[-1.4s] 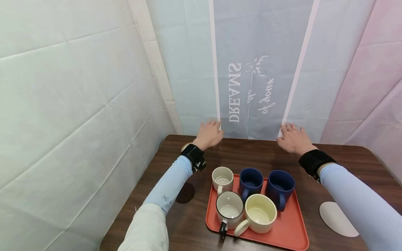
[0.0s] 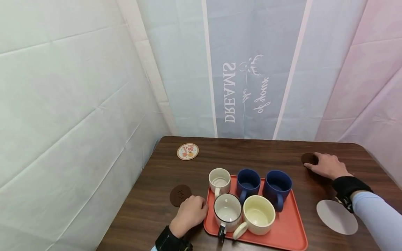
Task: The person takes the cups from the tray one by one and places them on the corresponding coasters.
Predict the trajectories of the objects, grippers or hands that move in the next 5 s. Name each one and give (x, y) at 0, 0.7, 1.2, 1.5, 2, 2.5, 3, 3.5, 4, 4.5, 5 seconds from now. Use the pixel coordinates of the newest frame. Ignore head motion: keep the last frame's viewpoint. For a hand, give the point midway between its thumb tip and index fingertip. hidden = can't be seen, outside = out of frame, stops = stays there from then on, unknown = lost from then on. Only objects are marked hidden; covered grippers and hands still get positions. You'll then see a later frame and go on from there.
light gray round coaster: (337, 217) (337, 217) (337, 217) (337, 217) (336, 217) (327, 209) (319, 201) (314, 195) (302, 182) (291, 172) (285, 165)
right hand: (317, 160) (316, 160) (327, 184) (333, 213) (337, 222) (327, 211) (321, 206) (318, 201) (305, 188) (296, 178) (289, 171)

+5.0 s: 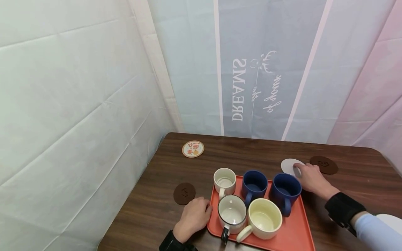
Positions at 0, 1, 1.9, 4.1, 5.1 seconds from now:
light gray round coaster: (294, 168) (289, 162) stops
white round coaster: (396, 229) (396, 229) (396, 229) hidden (362, 212)
right hand: (298, 174) (292, 166) (304, 198) unknown

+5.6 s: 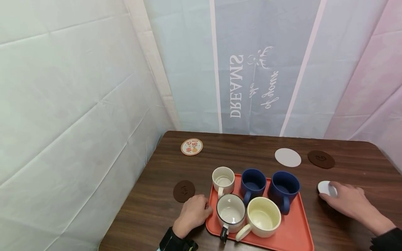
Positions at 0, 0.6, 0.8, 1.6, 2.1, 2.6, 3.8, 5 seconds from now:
white round coaster: (334, 193) (307, 182) (301, 181) (290, 178) (277, 172) (269, 169) (259, 163) (256, 157)
right hand: (333, 191) (305, 183) (299, 183) (304, 185) (291, 179) (283, 173) (270, 172) (272, 166)

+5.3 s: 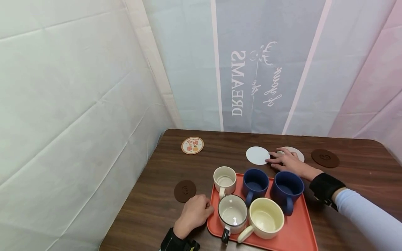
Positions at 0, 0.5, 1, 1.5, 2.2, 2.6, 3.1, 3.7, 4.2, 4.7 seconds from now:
small dark brown coaster: (185, 191) (185, 191) (185, 191) (185, 191) (185, 190) (186, 190) (190, 185) (196, 180) (205, 171) (211, 165)
left hand: (211, 213) (211, 213) (211, 213) (211, 213) (198, 193) (194, 196) (196, 192) (200, 192) (207, 186) (212, 179)
right hand: (273, 165) (273, 165) (271, 165) (279, 166) (309, 214) (310, 221) stops

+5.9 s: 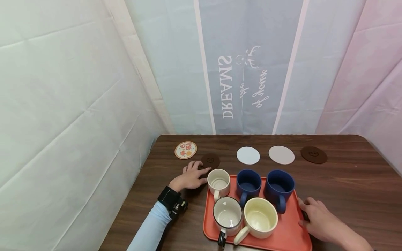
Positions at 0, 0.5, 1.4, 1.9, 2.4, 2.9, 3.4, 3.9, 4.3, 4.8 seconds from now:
small dark brown coaster: (210, 162) (215, 159) (218, 157) stops
left hand: (212, 175) (214, 170) (215, 168) (214, 168) (210, 163) (192, 158) (193, 147) (193, 148) stops

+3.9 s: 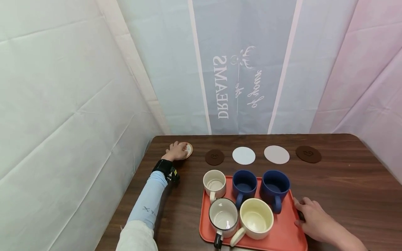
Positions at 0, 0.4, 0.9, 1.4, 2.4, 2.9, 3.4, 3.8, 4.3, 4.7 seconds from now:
left hand: (189, 149) (189, 149) (190, 151) (192, 152) (193, 154) (193, 159) (202, 202) (204, 208) stops
right hand: (298, 216) (298, 214) (298, 215) (298, 215) (298, 215) (297, 213) (287, 202) (283, 206) stops

